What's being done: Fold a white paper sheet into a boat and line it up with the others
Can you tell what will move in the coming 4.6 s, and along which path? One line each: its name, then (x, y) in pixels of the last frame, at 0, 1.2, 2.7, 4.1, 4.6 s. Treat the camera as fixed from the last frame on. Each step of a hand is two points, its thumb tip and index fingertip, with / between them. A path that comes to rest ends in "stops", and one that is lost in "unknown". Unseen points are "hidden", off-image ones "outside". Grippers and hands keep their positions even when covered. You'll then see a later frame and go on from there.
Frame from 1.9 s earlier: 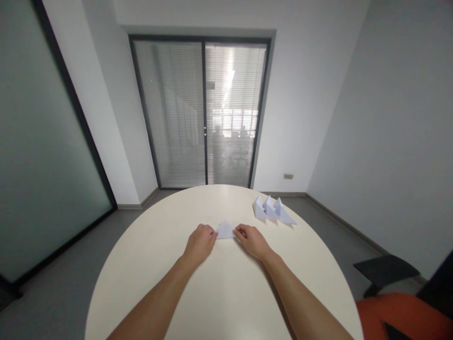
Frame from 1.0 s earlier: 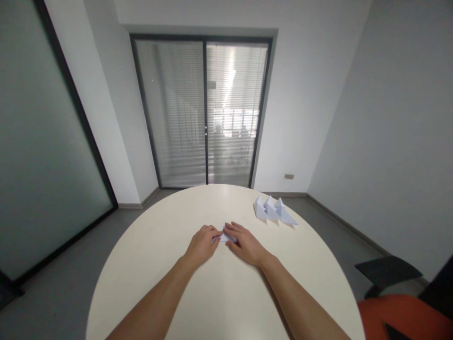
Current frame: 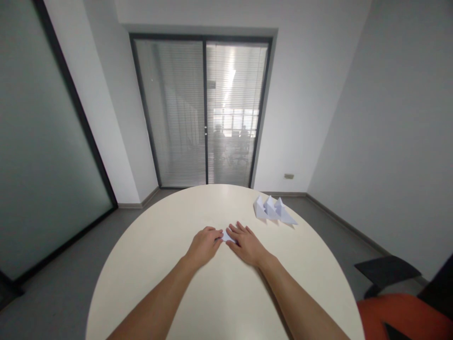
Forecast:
left hand: (222, 239)/(226, 236) (220, 238)/(224, 236) (222, 236)/(224, 235) (214, 230)/(217, 232) (219, 238)/(221, 235)
right hand: (228, 242)/(225, 229) (230, 240)/(226, 238) (230, 235)/(225, 230) (233, 243)/(219, 235) (227, 245)/(218, 239)

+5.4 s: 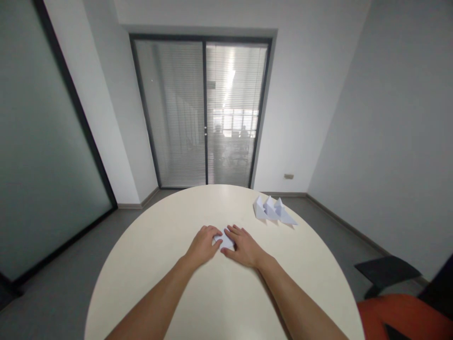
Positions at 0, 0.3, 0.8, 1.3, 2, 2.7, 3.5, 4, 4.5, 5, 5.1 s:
white folded paper: (226, 241) (226, 242) (224, 242) (223, 240) (225, 233) (226, 236) (223, 236) (221, 225) (219, 225) (224, 227) (224, 227)
left hand: (220, 240)/(223, 236) (219, 239)/(221, 234) (218, 237)/(221, 229) (220, 231)/(223, 228) (222, 233)/(224, 234) (222, 230)/(225, 236) (215, 223)/(218, 224) (201, 217)/(203, 217) (199, 217)/(200, 217) (208, 221)/(210, 220) (208, 221)/(210, 220)
right hand: (223, 252)/(223, 231) (223, 255)/(223, 229) (221, 258)/(222, 225) (226, 246)/(227, 218) (228, 235)/(228, 234) (231, 231)/(225, 222) (234, 225)/(231, 224) (242, 219)/(242, 212) (242, 223)/(240, 216) (229, 237)/(229, 217) (230, 235)/(229, 218)

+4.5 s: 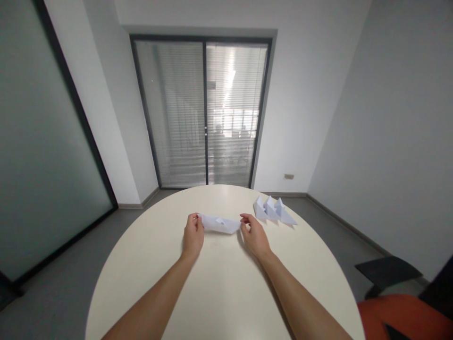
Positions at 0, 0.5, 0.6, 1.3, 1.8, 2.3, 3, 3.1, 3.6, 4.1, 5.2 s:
white folded paper: (220, 225) (225, 227) (225, 226) (224, 229) (225, 231) (228, 235) (232, 244) (232, 243) (227, 228) (226, 229) (227, 218)
left hand: (200, 217)/(201, 216) (209, 221)/(211, 219) (209, 221)/(211, 219) (221, 227)/(216, 219) (223, 233)/(223, 232) (221, 238)/(228, 236) (226, 252)/(237, 251) (228, 253)/(239, 252) (228, 245)/(233, 237) (221, 242)/(224, 227) (222, 243)/(224, 230)
right hand: (243, 223)/(240, 215) (229, 237)/(229, 217) (230, 235)/(229, 218) (230, 232)/(228, 230) (235, 232)/(232, 230) (243, 235)/(236, 231) (235, 239)/(232, 228) (236, 238)/(235, 226) (236, 228)/(240, 237) (228, 244)/(234, 239) (242, 225)/(239, 225)

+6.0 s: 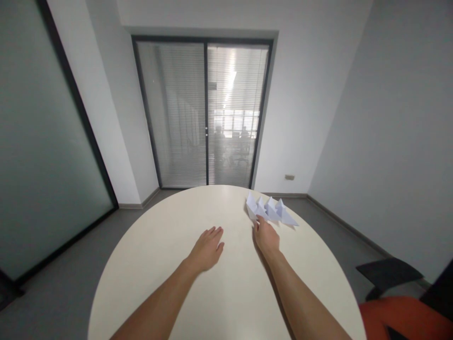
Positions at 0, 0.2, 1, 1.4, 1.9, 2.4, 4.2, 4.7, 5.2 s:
white folded paper: (251, 210) (250, 211) (249, 211) (249, 211) (249, 211) (250, 211) (219, 228) (227, 226) (225, 222)
right hand: (257, 223)/(257, 217) (256, 223)/(258, 215) (227, 244)/(229, 228) unknown

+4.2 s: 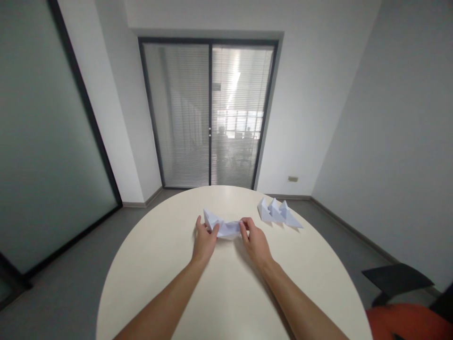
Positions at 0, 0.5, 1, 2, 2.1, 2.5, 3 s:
white folded paper: (223, 228) (230, 226) (228, 222) (222, 220) (220, 216) (223, 223) (228, 230)
left hand: (219, 224)/(205, 215) (219, 228)/(206, 214) (209, 218)/(211, 219) (200, 219)/(201, 217) (198, 219)/(198, 216) (199, 217)/(204, 212) (210, 219)/(219, 215)
right hand: (241, 224)/(239, 224) (255, 216)/(254, 217) (249, 221)/(246, 219) unknown

